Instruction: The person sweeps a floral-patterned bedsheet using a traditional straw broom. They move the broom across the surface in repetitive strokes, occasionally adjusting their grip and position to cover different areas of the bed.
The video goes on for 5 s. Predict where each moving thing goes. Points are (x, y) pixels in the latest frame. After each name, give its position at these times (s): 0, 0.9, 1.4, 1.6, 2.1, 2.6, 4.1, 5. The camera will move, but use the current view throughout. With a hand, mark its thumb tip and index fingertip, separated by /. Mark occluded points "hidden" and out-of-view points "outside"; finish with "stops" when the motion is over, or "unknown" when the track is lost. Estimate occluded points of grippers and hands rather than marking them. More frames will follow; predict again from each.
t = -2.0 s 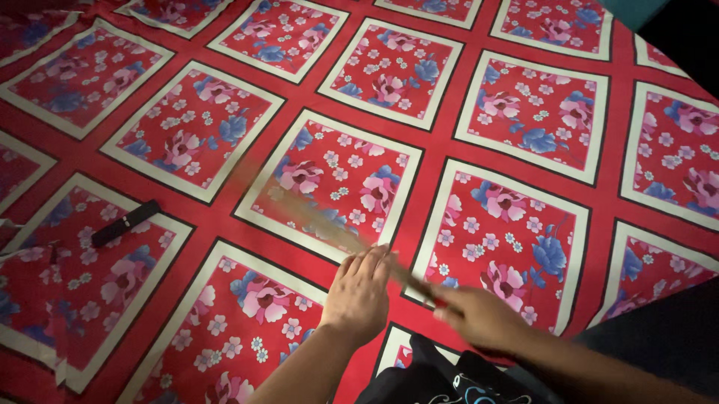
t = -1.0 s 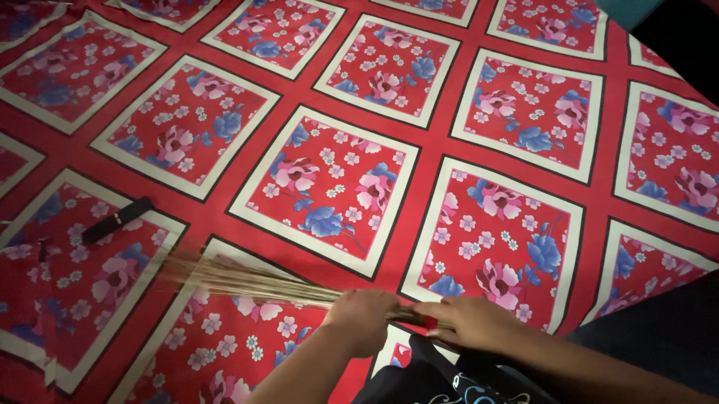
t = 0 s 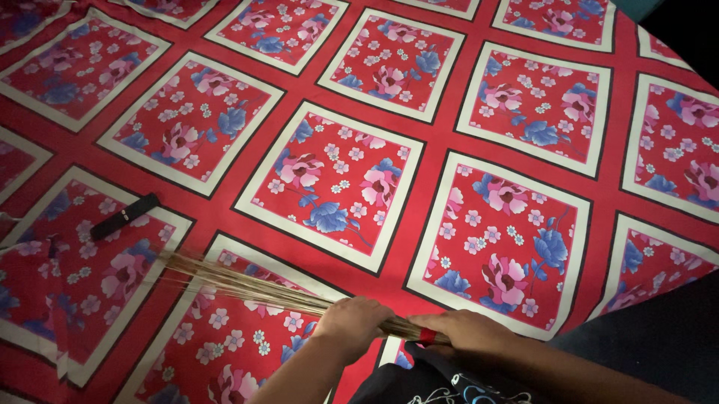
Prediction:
straw broom with red band: (315, 305) (282, 310) (314, 282) (318, 273) (327, 271) (340, 279) (471, 200) (419, 220)
left hand: (385, 333)/(388, 319) (404, 333)/(389, 312) (388, 316)/(394, 310) (382, 307)/(396, 299) (374, 301)/(392, 287) (358, 302)/(377, 287) (368, 298)/(382, 283) (367, 306)/(388, 287)
right hand: (418, 351)/(407, 319) (424, 340)/(440, 319) (425, 346)/(441, 331) (423, 338)/(441, 322) (442, 330)/(446, 302) (451, 335)/(458, 315) (501, 273)/(511, 240) (468, 296)/(462, 258)

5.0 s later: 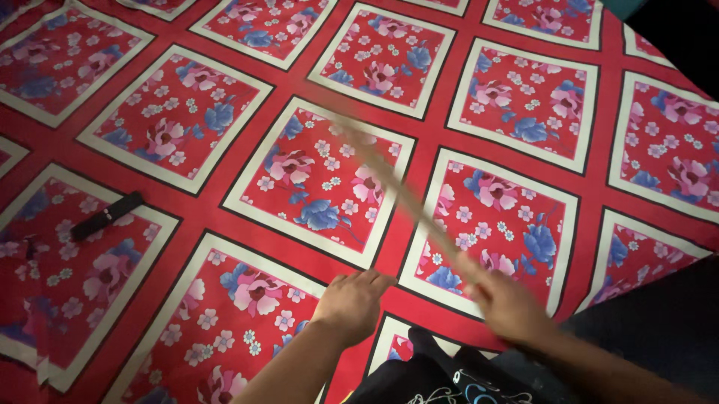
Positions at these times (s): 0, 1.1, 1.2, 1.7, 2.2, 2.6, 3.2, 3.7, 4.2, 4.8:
straw broom with red band: (418, 213) (320, 297) (320, 290) (466, 215) (382, 266) (520, 176) (416, 295) (459, 355) (392, 242) (447, 210)
left hand: (368, 301)/(389, 281) (385, 322)/(396, 306) (383, 314)/(394, 309) (378, 307)/(391, 287) (409, 298)/(414, 269) (402, 305)/(406, 274) (412, 295)/(414, 282) (397, 298)/(413, 276) (416, 279)/(416, 252) (403, 292)/(403, 265)
right hand: (468, 288)/(462, 250) (417, 359)/(403, 334) (422, 355)/(405, 326) (496, 278)/(505, 254) (476, 309)/(465, 290) (540, 233)/(547, 205) (511, 314)/(479, 280) (502, 343)/(479, 346) (491, 301)/(465, 265) (501, 276)/(496, 252)

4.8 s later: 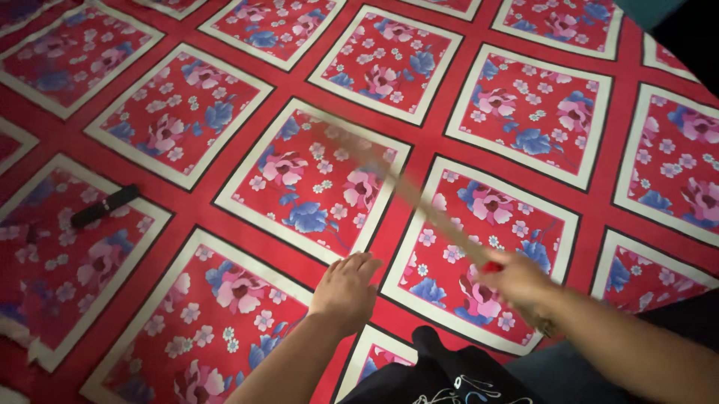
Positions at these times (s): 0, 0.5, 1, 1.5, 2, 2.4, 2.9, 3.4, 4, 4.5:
straw broom with red band: (429, 210) (386, 222) (489, 171) (363, 212) (300, 181) (382, 239) (344, 235) (328, 216) (336, 193) (393, 224)
left hand: (373, 288)/(377, 261) (369, 284)/(378, 249) (359, 286)/(362, 252) (386, 271)/(379, 262) (307, 276)/(291, 257) (338, 324)/(335, 302) (337, 302)/(324, 297) (349, 264)/(335, 267) (372, 263)/(349, 254) (390, 296)/(375, 279)
right hand: (477, 279)/(477, 255) (448, 280)/(442, 246) (495, 232)/(511, 203) (412, 303)/(413, 258) (401, 317)/(399, 282) (407, 323)/(403, 293) (415, 318)/(408, 289) (418, 301)/(417, 281) (392, 281)/(394, 277) (410, 275)/(419, 275)

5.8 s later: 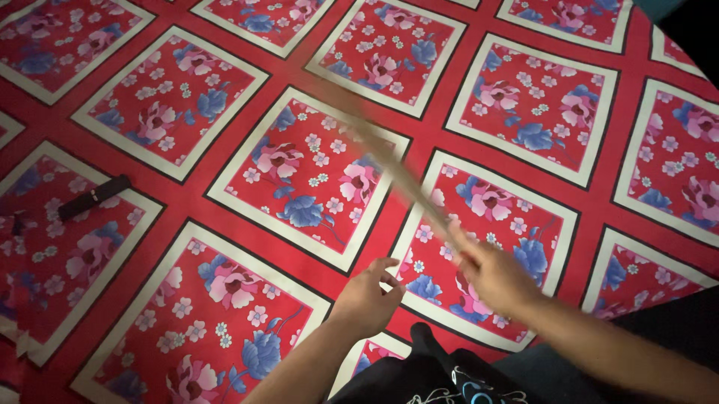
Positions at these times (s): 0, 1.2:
straw broom with red band: (413, 191) (543, 196)
left hand: (401, 290)/(392, 262) (386, 264)/(381, 245)
right hand: (460, 262)/(456, 226) (561, 272)/(574, 242)

